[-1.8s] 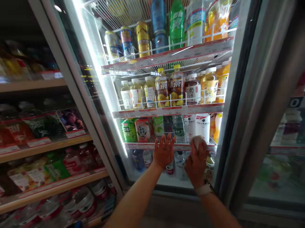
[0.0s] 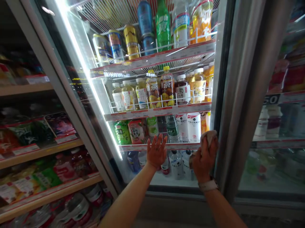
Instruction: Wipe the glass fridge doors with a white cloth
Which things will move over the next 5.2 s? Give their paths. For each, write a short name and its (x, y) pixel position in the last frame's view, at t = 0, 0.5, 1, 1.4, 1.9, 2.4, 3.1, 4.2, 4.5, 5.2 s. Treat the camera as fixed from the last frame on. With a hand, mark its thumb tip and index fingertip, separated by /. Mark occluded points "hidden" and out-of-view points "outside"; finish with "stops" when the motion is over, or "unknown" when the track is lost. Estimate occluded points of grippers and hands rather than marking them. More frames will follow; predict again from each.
white cloth: (208, 139) (170, 148) (199, 138) (174, 147) (197, 139) (186, 142) (170, 148) (170, 147) (211, 139) (173, 144)
right hand: (200, 149)/(205, 138) (176, 158)/(167, 148) (192, 149)/(194, 137) (180, 156)/(171, 147) (191, 150)/(193, 138) (188, 153)/(182, 142) (172, 158)/(166, 150) (173, 156)/(167, 147) (203, 150)/(206, 138) (176, 154)/(171, 144)

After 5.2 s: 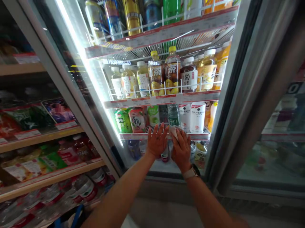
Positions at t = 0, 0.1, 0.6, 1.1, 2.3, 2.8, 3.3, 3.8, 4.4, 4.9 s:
white cloth: (174, 133) (193, 130) (199, 131) (191, 132) (221, 128) (169, 140) (222, 121) (197, 118) (209, 118) (174, 151)
right hand: (177, 143)/(173, 133) (190, 141)/(189, 130) (189, 140)/(193, 129) (190, 143)/(187, 133) (211, 139)/(218, 126) (168, 150)/(165, 140) (211, 135)/(214, 121) (201, 131)/(193, 123) (208, 132)/(204, 122) (181, 155)/(171, 155)

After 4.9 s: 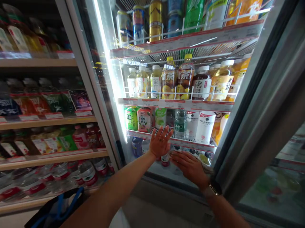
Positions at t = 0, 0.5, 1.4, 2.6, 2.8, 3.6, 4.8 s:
white cloth: (174, 156) (206, 128) (203, 131) (215, 133) (216, 133) (226, 133) (182, 137)
right hand: (181, 161)/(170, 159) (208, 142)/(202, 130) (199, 144)/(197, 133) (205, 144)/(207, 131) (201, 143)/(207, 131) (208, 143)/(214, 130) (184, 147)/(178, 138)

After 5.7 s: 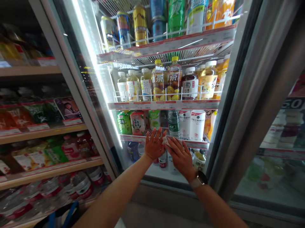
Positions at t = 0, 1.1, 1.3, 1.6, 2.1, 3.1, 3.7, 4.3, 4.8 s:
white cloth: (168, 141) (197, 132) (170, 144) (185, 135) (166, 145) hidden (93, 132) (110, 129) (115, 134)
right hand: (175, 151)/(165, 144) (191, 143)/(190, 131) (175, 152)/(166, 145) (187, 145)/(181, 135) (173, 154)/(163, 148) (111, 149)/(94, 137) (120, 135)/(110, 125) (122, 134)/(109, 124) (132, 134)/(120, 125)

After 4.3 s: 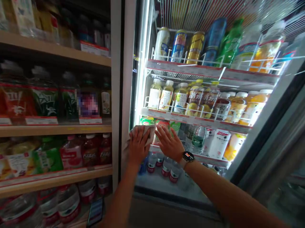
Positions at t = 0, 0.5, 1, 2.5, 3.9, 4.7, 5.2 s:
white cloth: (143, 136) (146, 141) (139, 133) (143, 136) (153, 147) (153, 139) (157, 144)
left hand: (150, 142)/(148, 131) (155, 146)/(154, 135) (149, 139)/(140, 128) (152, 143)/(148, 133) (157, 152)/(160, 142) (158, 145)/(157, 134) (160, 150)/(160, 139)
right hand: (159, 142)/(155, 131) (170, 144)/(166, 134) (171, 144)/(166, 133) (167, 142)/(167, 131) stops

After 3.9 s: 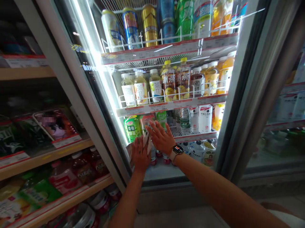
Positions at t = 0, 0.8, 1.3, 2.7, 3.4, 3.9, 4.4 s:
white cloth: (141, 146) (138, 138) (144, 141) (141, 144) (133, 143) (120, 144) (143, 146)
left hand: (147, 149)/(146, 139) (145, 142)/(139, 132) (149, 145)/(145, 135) (150, 149)/(148, 141) (145, 146)/(138, 138) (129, 149)/(120, 140) (152, 150)/(150, 141)

